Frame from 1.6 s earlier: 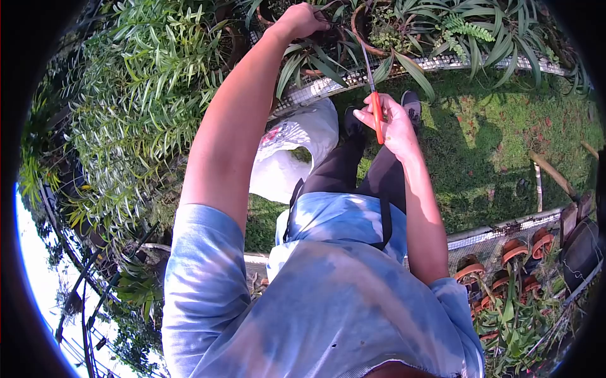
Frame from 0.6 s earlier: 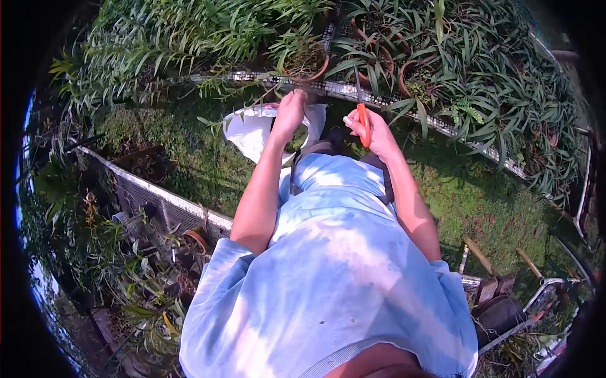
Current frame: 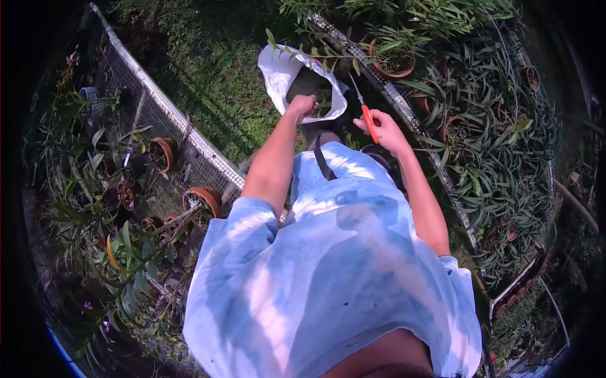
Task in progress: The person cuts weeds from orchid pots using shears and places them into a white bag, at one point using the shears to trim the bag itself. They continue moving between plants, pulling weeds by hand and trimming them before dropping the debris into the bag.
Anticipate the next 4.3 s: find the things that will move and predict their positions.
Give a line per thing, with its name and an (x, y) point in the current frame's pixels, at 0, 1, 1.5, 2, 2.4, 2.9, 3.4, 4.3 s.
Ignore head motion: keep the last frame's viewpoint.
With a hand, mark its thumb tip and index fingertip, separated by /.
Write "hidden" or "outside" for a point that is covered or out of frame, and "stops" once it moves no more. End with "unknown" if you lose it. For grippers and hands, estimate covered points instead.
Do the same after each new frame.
orange-handled shears: (365, 108) (439, 184) (446, 190) (449, 181) (451, 166) (447, 152) (427, 153) (425, 162)
left hand: (317, 97)/(317, 103) (444, 144)/(458, 137) (435, 126)/(436, 116) (433, 145)/(440, 142) (436, 115)/(436, 108) (464, 96)/(471, 99) (448, 90)/(448, 85) (469, 110)/(470, 106)
right hand: (355, 123)/(362, 123) (425, 184)/(428, 183) (435, 193)/(436, 192) (439, 183)/(439, 182) (440, 166)/(440, 168) (438, 146)/(435, 150) (418, 146)/(417, 150) (418, 154)/(417, 157)

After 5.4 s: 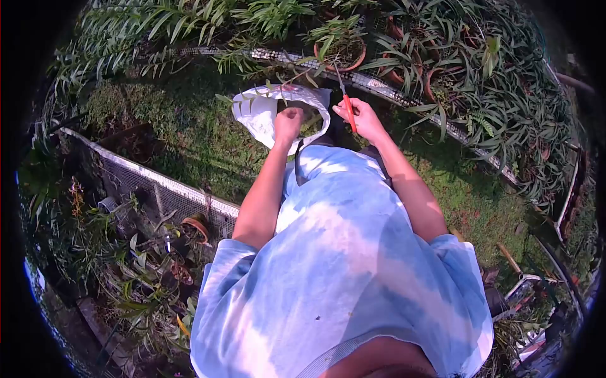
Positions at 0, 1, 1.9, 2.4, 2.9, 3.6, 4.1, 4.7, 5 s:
orange-handled shears: (347, 99) (355, 99) (445, 119) (433, 102) (417, 92) (416, 90) (411, 89) (411, 95) (412, 98)
left hand: (301, 112)/(300, 113) (297, 125)/(291, 120) (417, 87)/(414, 79) (357, 20)/(361, 6) (337, 25)/(336, 12) (356, 6)/outside (363, 14)/(354, 4) (365, 3)/outside (366, 7)/outside
right hand: (336, 108)/(341, 109) (345, 112)/(351, 111) (433, 144)/(436, 127) (415, 114)/(422, 107) (399, 98)/(405, 94) (397, 99)/(408, 98) (395, 101)/(407, 103) (394, 105)/(406, 108) (396, 107)/(408, 111)

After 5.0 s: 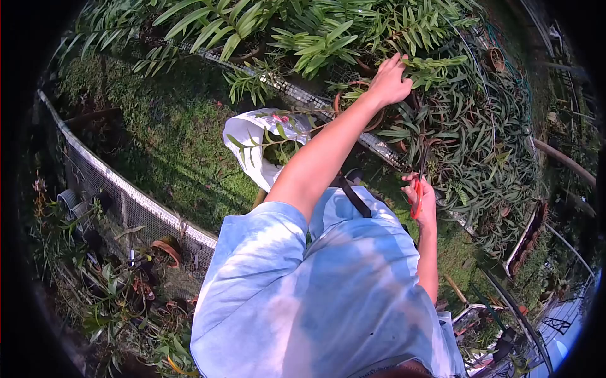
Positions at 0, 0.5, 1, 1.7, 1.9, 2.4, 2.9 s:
orange-handled shears: (419, 181) (414, 181) (412, 182) (412, 183) (411, 180) (406, 176) (344, 177)
left hand: (407, 79)/(405, 57) (371, 65)/(372, 50) (351, 54)/(349, 44) (367, 58)/(365, 53) (370, 59)/(367, 55) (379, 80)/(374, 78) (282, 156)/(282, 153)
right hand: (402, 187)/(411, 192) (396, 189)/(405, 189) (393, 190)/(404, 190) (393, 190)/(403, 189) (392, 188)/(401, 188) (388, 186)/(398, 185) (338, 196)/(350, 186)

